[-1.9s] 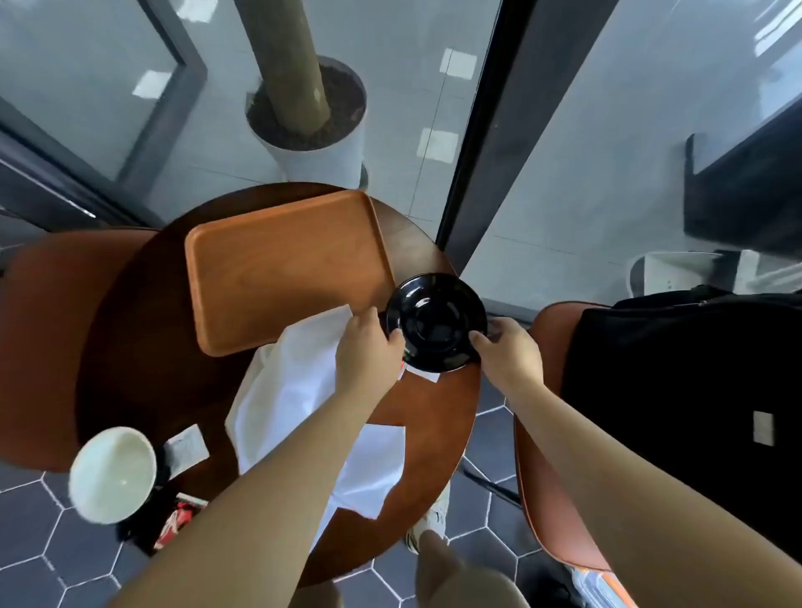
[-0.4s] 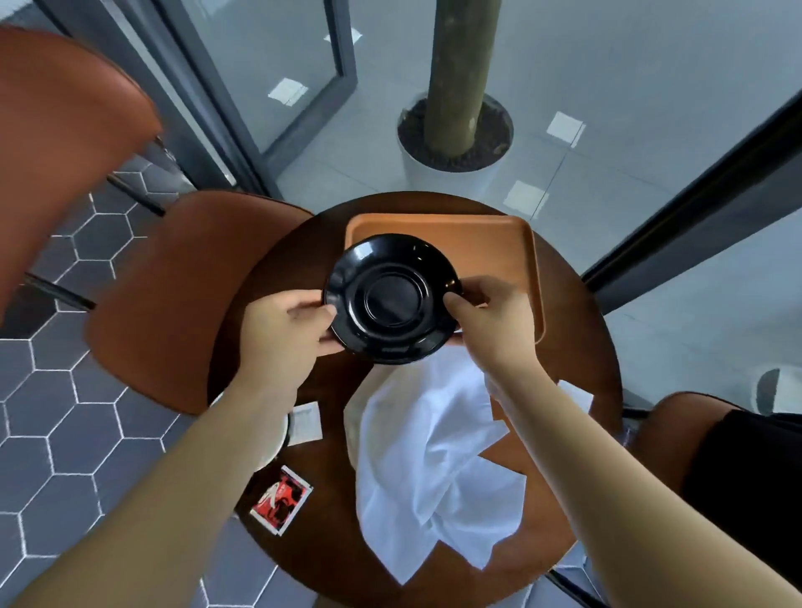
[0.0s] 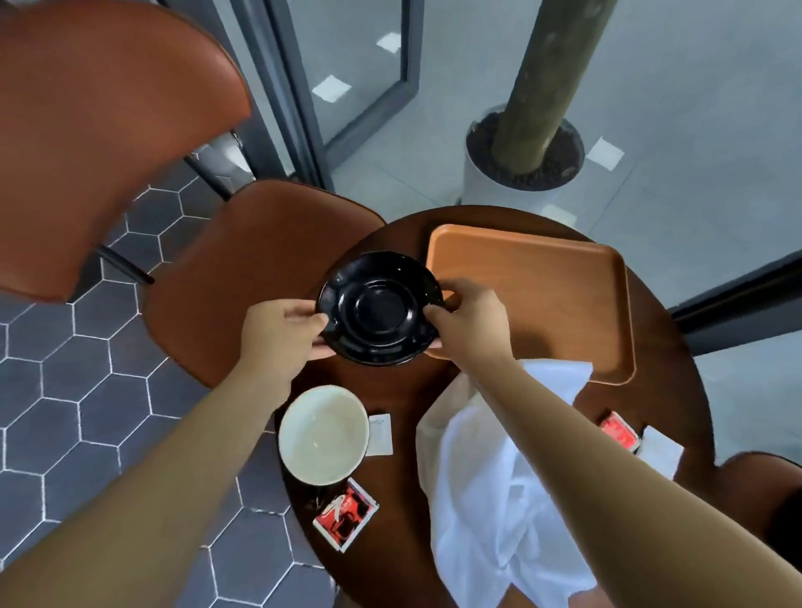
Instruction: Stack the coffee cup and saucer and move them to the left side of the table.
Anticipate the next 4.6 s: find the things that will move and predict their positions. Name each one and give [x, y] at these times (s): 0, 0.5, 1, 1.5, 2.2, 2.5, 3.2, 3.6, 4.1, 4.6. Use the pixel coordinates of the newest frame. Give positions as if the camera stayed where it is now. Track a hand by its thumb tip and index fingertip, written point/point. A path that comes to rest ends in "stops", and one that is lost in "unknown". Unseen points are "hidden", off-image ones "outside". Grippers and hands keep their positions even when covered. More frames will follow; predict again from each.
black saucer: [380, 308] [331, 291] [335, 280] [340, 281] [327, 310] stops
black coffee cup with white interior: [325, 436] [325, 436] [325, 436] [325, 436] [325, 436] [325, 436] [325, 436] [338, 422] [353, 397] [367, 281]
left hand: [323, 319]/[325, 306] [307, 318]/[307, 311] [315, 311]/[314, 303] [315, 308]/[311, 294] [308, 371]/[308, 346] [314, 375]/[311, 347] [316, 376]/[314, 343] [328, 402]/[315, 344] [318, 387]/[315, 345] [315, 375]/[315, 346]
right hand: [430, 305]/[432, 281] [408, 301]/[398, 282] [410, 302]/[400, 289] [414, 308]/[398, 286] [389, 383]/[386, 367] [363, 491]/[379, 465] [326, 495]/[330, 508] [342, 478]/[346, 496] [366, 449]/[365, 469] [374, 315]/[372, 326]

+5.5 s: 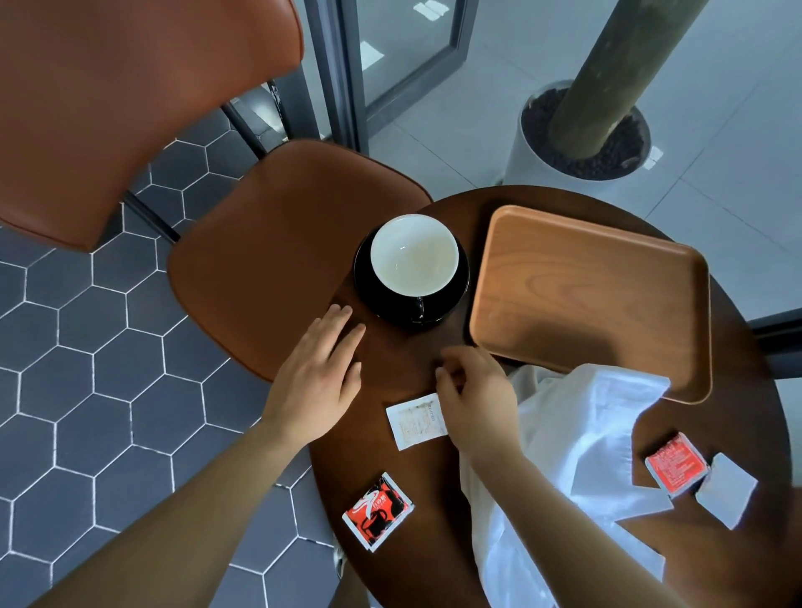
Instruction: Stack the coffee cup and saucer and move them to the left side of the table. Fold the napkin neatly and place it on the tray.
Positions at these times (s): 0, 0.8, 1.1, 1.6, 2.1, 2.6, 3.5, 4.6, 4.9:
left hand: [354, 357]/[356, 328] [404, 309]/[394, 305] [389, 303]/[380, 290] [383, 297]/[374, 282] [379, 296]/[372, 280] [380, 296]/[372, 279] [379, 296]/[368, 278] [491, 398]/[486, 371] [514, 382]/[502, 370]
right hand: [446, 369]/[441, 356] [450, 380]/[443, 378] [445, 377]/[443, 381] [434, 380]/[442, 380] [431, 382]/[440, 374] [431, 382]/[440, 373] [431, 381]/[438, 372] [670, 488]/[671, 471] [647, 453]/[653, 435]

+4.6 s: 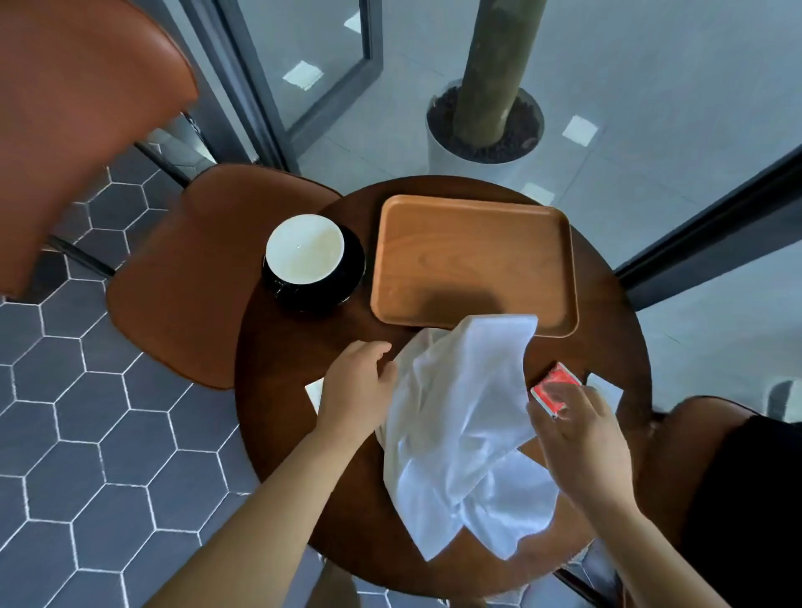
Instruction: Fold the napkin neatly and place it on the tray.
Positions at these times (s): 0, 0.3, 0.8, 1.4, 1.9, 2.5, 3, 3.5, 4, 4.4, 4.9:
white cloth napkin: [464, 432] [464, 432] [471, 431] [510, 353] [490, 341] [483, 350] [471, 382] [474, 379] [482, 398] [510, 407] [514, 412]
left hand: [388, 359]/[385, 339] [409, 344]/[402, 337] [405, 358]/[413, 359] [375, 282]/[379, 274] [409, 343]/[392, 327] [389, 338]/[387, 322] [395, 403]/[379, 378] [350, 416]/[366, 407] [383, 454]/[379, 473] [388, 478]/[367, 475] [374, 504]/[375, 502]
right hand: [538, 405]/[542, 393] [520, 381]/[529, 368] [517, 349]/[528, 337] [638, 276]/[638, 272] [606, 337]/[610, 341] [593, 346]/[590, 349] [613, 292]/[611, 273] [577, 437]/[586, 424] [645, 458]/[654, 462] [658, 519]/[663, 513] [642, 523]/[650, 492]

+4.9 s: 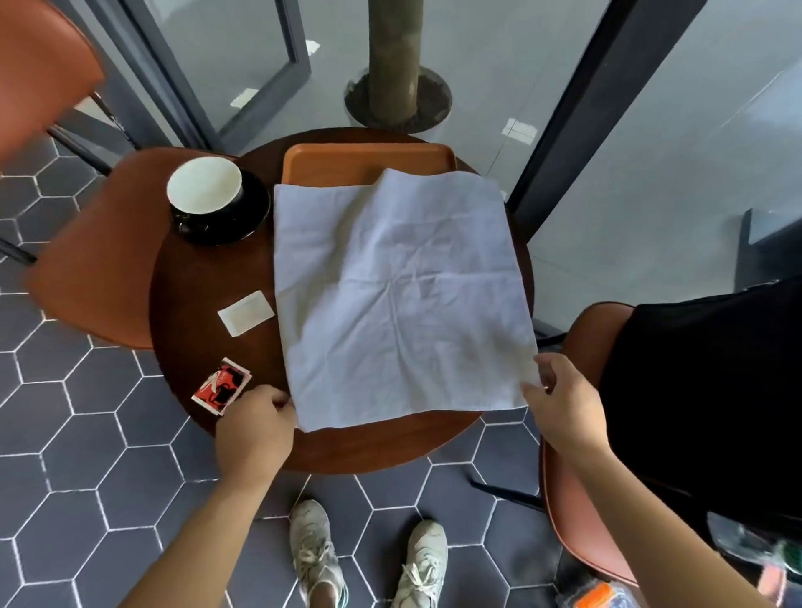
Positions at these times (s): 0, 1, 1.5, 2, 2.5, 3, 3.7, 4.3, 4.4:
white cloth napkin: [401, 298] [387, 310] [389, 310] [387, 297] [389, 297] [397, 307] [375, 274] [385, 264] [387, 266]
left hand: [286, 401]/[288, 402] [230, 436]/[238, 419] [224, 427]/[239, 406] [227, 395]/[232, 379] [210, 390]/[212, 375] [211, 377]/[215, 360] [215, 261]/[210, 250] [240, 212]/[237, 200] [241, 222]/[233, 207]
right hand: [526, 384]/[532, 359] [552, 398]/[544, 390] [553, 379]/[554, 359] [551, 345]/[550, 342] [565, 348]/[568, 336] [575, 334]/[575, 322] [534, 226]/[526, 222] [505, 198]/[502, 203] [498, 199]/[495, 204]

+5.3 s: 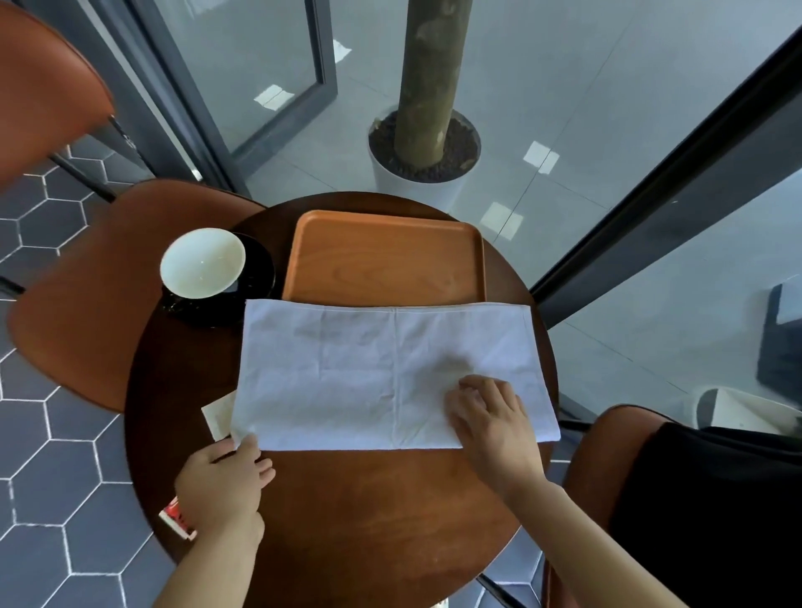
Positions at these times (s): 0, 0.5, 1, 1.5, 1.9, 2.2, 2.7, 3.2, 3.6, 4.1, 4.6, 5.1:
white cloth napkin: [395, 376] [392, 376] [395, 374] [436, 375] [448, 353] [479, 354] [485, 367] [476, 368] [483, 376] [478, 378] [475, 382] [417, 407]
left hand: [254, 438]/[237, 440] [226, 436]/[219, 429] [260, 398]/[248, 380] [394, 386]/[398, 361] [474, 397]/[478, 387] [538, 403]/[540, 396] [556, 411]/[564, 404] [502, 404]/[500, 394] [426, 400]/[394, 371] [416, 400]/[395, 384] [403, 425]/[405, 401] [338, 444]/[332, 419]
right hand: [458, 415]/[460, 407] [379, 435]/[375, 407] [411, 395]/[403, 376] [355, 277]/[382, 295] [456, 289]/[452, 292] [512, 298]/[509, 298] [535, 317]/[533, 323] [528, 347]/[537, 337] [540, 372]/[547, 360] [542, 411]/[554, 402] [533, 433]/[547, 421] [490, 440]/[496, 423]

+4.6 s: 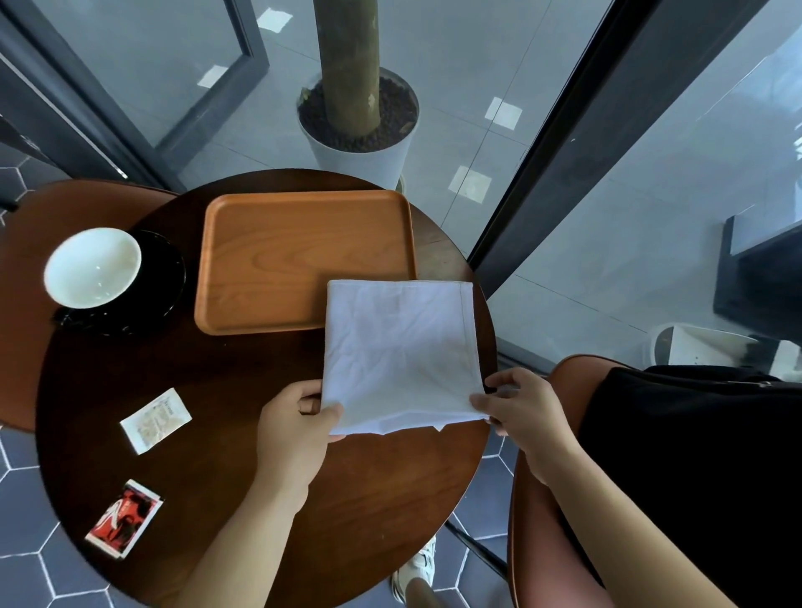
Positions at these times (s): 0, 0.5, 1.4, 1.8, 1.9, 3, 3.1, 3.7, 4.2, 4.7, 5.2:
white cloth napkin: [402, 356] [321, 400] [240, 497] [228, 527] [227, 538] [253, 474] stops
left hand: [335, 409]/[334, 384] [259, 440]/[248, 415] [179, 567]/[197, 543] [178, 562]/[185, 549] [177, 571]/[186, 554] [217, 423]/[208, 392] [216, 422]/[210, 392] [221, 435]/[221, 399] [281, 449]/[266, 396] [280, 450]/[268, 396] [222, 461]/[187, 439]
right hand: [471, 398]/[485, 384] [421, 412]/[423, 395] [400, 532]/[376, 483] [385, 518]/[371, 521] [382, 527]/[370, 526] [372, 402]/[380, 412] [371, 397]/[380, 409] [374, 403]/[386, 391] [300, 450]/[336, 390] [318, 452]/[358, 389] [280, 456]/[297, 398]

